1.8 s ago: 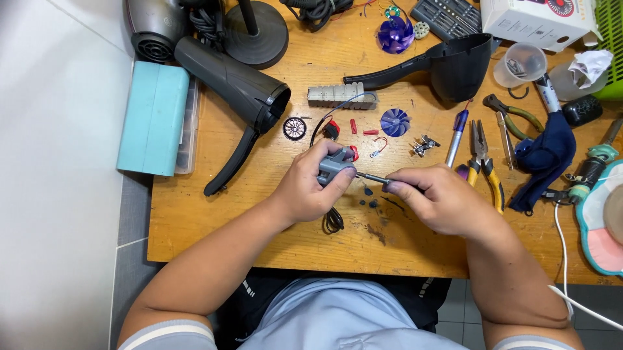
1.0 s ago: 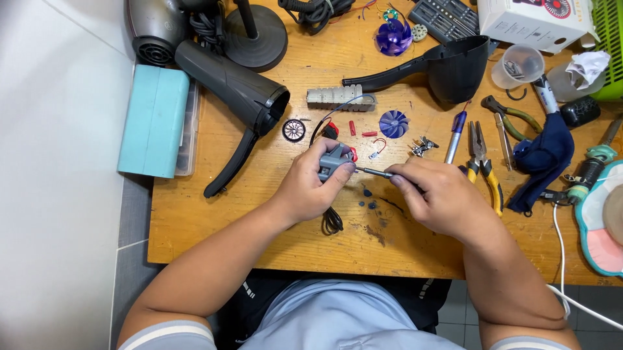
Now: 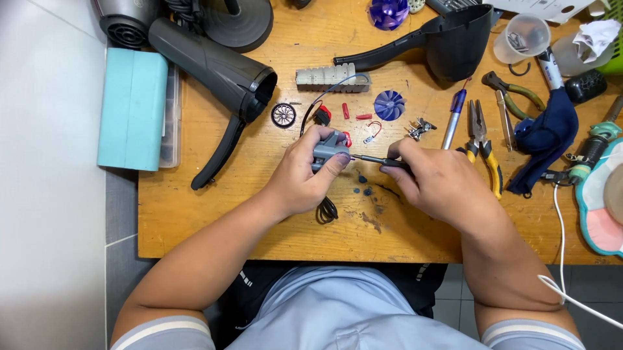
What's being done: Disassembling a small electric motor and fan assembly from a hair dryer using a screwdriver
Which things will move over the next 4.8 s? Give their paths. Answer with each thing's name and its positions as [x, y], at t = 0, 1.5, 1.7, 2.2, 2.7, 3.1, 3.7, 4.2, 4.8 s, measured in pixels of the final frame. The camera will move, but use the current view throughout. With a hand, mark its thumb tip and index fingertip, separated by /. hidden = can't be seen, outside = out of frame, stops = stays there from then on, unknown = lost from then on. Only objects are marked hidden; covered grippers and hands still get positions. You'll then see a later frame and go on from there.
grey plastic motor mount: [330, 152] [328, 152] [328, 150] [327, 150] [329, 152] [324, 146] [324, 148] [339, 162] [341, 165]
left hand: [343, 157]/[341, 142] [340, 152]/[339, 139] [340, 150]/[339, 138] [341, 152]/[338, 139] [341, 153]/[340, 140] [337, 149]/[336, 138] [337, 151]/[336, 138] [352, 168]/[350, 149] [358, 172]/[357, 151]
right hand: [391, 171]/[394, 155] [390, 163]/[390, 153] [385, 165]/[384, 153] [384, 165]/[388, 153] [388, 166]/[391, 153] [386, 162]/[383, 150] [391, 161]/[393, 151] [368, 168]/[361, 165] [364, 176]/[366, 169]

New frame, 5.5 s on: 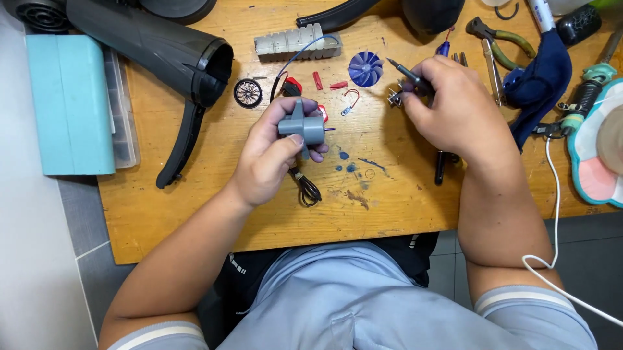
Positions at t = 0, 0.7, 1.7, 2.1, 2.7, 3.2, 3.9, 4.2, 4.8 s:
slim black screwdriver: [417, 80] [382, 133] [370, 118] [367, 115] [361, 111] [364, 108] [367, 117] [370, 116] [386, 83]
grey plastic motor mount: [303, 129] [316, 125] [321, 136] [327, 135] [329, 136] [330, 135] [333, 136] [332, 135] [353, 114]
silver cylindrical motor casing: hidden hidden [315, 141] [322, 143] [326, 142] [329, 142] [325, 139] [323, 137] [300, 113]
white round motor end cap: hidden hidden [313, 142] [321, 144] [327, 143] [329, 143] [321, 141] [319, 137] [283, 117]
left hand: [301, 137]/[311, 108] [319, 140]/[322, 103] [333, 149]/[323, 103] [332, 151]/[324, 117] [332, 155]/[328, 121] [332, 154]/[328, 123] [330, 153]/[323, 127] [331, 155]/[324, 129] [303, 128]/[291, 102]
right hand: [409, 93]/[417, 90] [357, 129]/[352, 126] [346, 121]/[343, 123] [356, 133]/[342, 121] [361, 142]/[342, 129] [351, 136]/[342, 126] [344, 142]/[343, 112] [345, 132]/[344, 117] [382, 104]/[367, 92]

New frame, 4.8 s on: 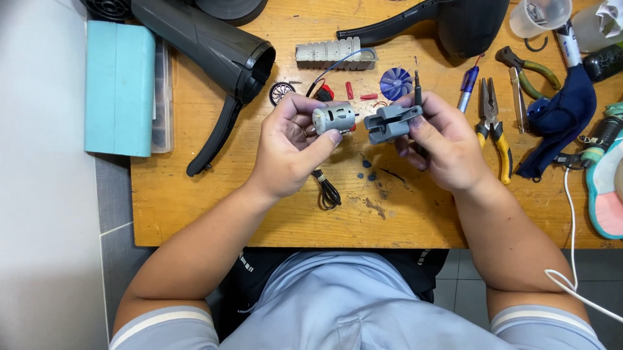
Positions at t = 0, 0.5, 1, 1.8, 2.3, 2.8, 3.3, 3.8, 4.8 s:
slim black screwdriver: [419, 99] [508, 76] [417, 123] [395, 147] [391, 146] [389, 141] [397, 143] [399, 144] [400, 153]
grey plastic motor mount: [389, 123] [461, 62] [399, 131] [391, 117] stops
silver cylindrical motor casing: [335, 119] [357, 171] [351, 151] [357, 144] [356, 146] [358, 145] [358, 148] [359, 150] [365, 150]
white round motor end cap: [318, 121] [358, 171] [353, 150] [364, 145] [368, 146] [372, 142] [373, 148] stops
bundled black power cord: [325, 187] [325, 138] [294, 130] [277, 128] stops
left hand: [336, 133]/[327, 108] [360, 188]/[358, 164] [354, 167]/[349, 144] [357, 162]/[358, 133] [360, 159]/[363, 132] [362, 157]/[365, 131] [360, 153]/[366, 134] [363, 155]/[372, 134] [361, 161]/[369, 133]
right hand: [414, 118]/[398, 106] [462, 83]/[482, 71] [408, 146]/[415, 124] [370, 160]/[374, 120] [370, 153]/[368, 130] [371, 149]/[366, 125] [374, 161]/[371, 126] [375, 159]/[372, 133] [379, 161]/[383, 137]

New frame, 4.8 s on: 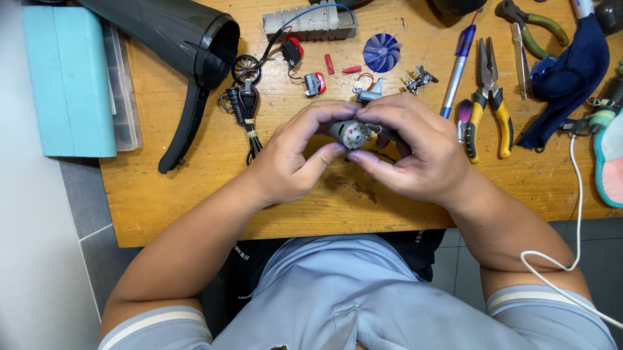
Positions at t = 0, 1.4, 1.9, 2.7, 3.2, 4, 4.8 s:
slim black screwdriver: [386, 133] [390, 127] [410, 116] [422, 102] [366, 132] [390, 140] [382, 136]
silver cylindrical motor casing: [347, 132] [342, 129] [339, 129] [340, 132] [324, 120] [340, 122] [343, 124]
white round motor end cap: [354, 134] [361, 128] [371, 121] [381, 109] hidden hidden hidden
blue motor rotor with shaft: hidden hidden hidden [340, 130] [323, 119] [341, 122] [350, 122]
left hand: [342, 145]/[350, 112] [346, 139]/[352, 112] [342, 138]/[347, 110] [330, 144]/[334, 115] [323, 134]/[310, 99] [333, 133]/[339, 103] [342, 136]/[348, 108]
right hand: [363, 143]/[365, 116] [359, 139]/[358, 112] [375, 129]/[378, 101] [380, 128]/[386, 94] [351, 144]/[350, 116] [357, 139]/[363, 120] [363, 127]/[357, 124]

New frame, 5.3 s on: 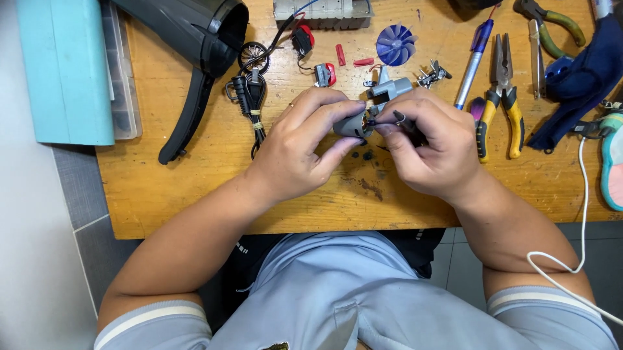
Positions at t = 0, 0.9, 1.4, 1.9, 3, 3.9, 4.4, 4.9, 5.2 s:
slim black screwdriver: [409, 126] [416, 117] [470, 78] [473, 78] [482, 90] [446, 137] [435, 112] [430, 124] [425, 109]
silver cylindrical motor casing: [350, 123] [355, 122] [349, 120] [347, 119] [329, 98] [345, 113] [343, 110] [342, 113] [345, 129]
blue motor rotor with shaft: [367, 122] [373, 119] [402, 103] [407, 107] [408, 105] [387, 122] [378, 111] [378, 115] [378, 120]
left hand: [358, 135]/[364, 104] [354, 133]/[363, 99] [342, 135]/[349, 96] [339, 132]/[350, 100] [310, 98]/[336, 77] [333, 119]/[348, 98] [338, 125]/[338, 95] [342, 131]/[347, 95] [354, 152]/[334, 105]
right hand: [386, 117]/[380, 122] [392, 112]/[393, 117] [434, 93]/[434, 93] [438, 93]/[437, 91] [441, 97]/[445, 98] [414, 126]/[420, 120] [404, 113]/[408, 103] [393, 113]/[396, 114] [389, 118]/[388, 111]

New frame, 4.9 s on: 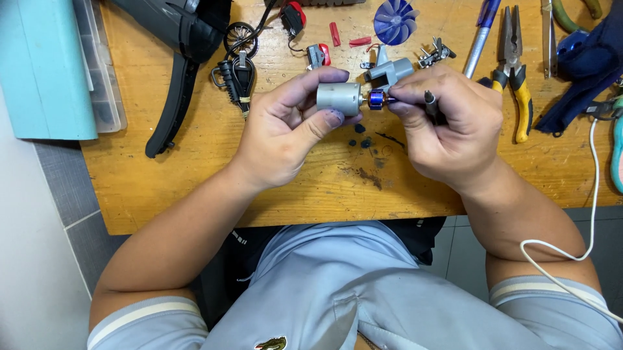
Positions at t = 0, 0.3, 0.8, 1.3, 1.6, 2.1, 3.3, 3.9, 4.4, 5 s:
slim black screwdriver: [433, 109] [428, 92] [380, 106] [376, 107] [386, 93] [428, 70] [393, 95] [421, 132] stops
silver cylindrical motor casing: [338, 99] [341, 116] [363, 151] [363, 151] [347, 130] [345, 100] [340, 128] [341, 143] [351, 144] [351, 144]
blue motor rotor with shaft: [377, 99] [377, 105] hidden hidden hidden [378, 89] [365, 87] stops
cluster of small metal parts: [435, 53] [435, 53] [435, 53] [435, 53] [435, 53] [435, 53] [435, 53] [435, 53] [437, 63] [451, 56]
left hand: [339, 119]/[343, 79] [351, 141]/[328, 90] [374, 160]/[364, 124] [373, 158]/[364, 123] [363, 147]/[344, 106] [344, 116]/[352, 82] [347, 148]/[340, 122] [341, 161]/[340, 135] [361, 172]/[351, 110] [360, 153]/[357, 106]
right hand: [393, 98]/[397, 99] [389, 103]/[387, 95] [365, 126]/[348, 117] [359, 127]/[345, 117] [367, 121]/[354, 111] [400, 80]/[394, 77] [390, 112]/[398, 104] [479, 68]/[488, 48] [462, 61]/[458, 49] [471, 51]/[461, 41]

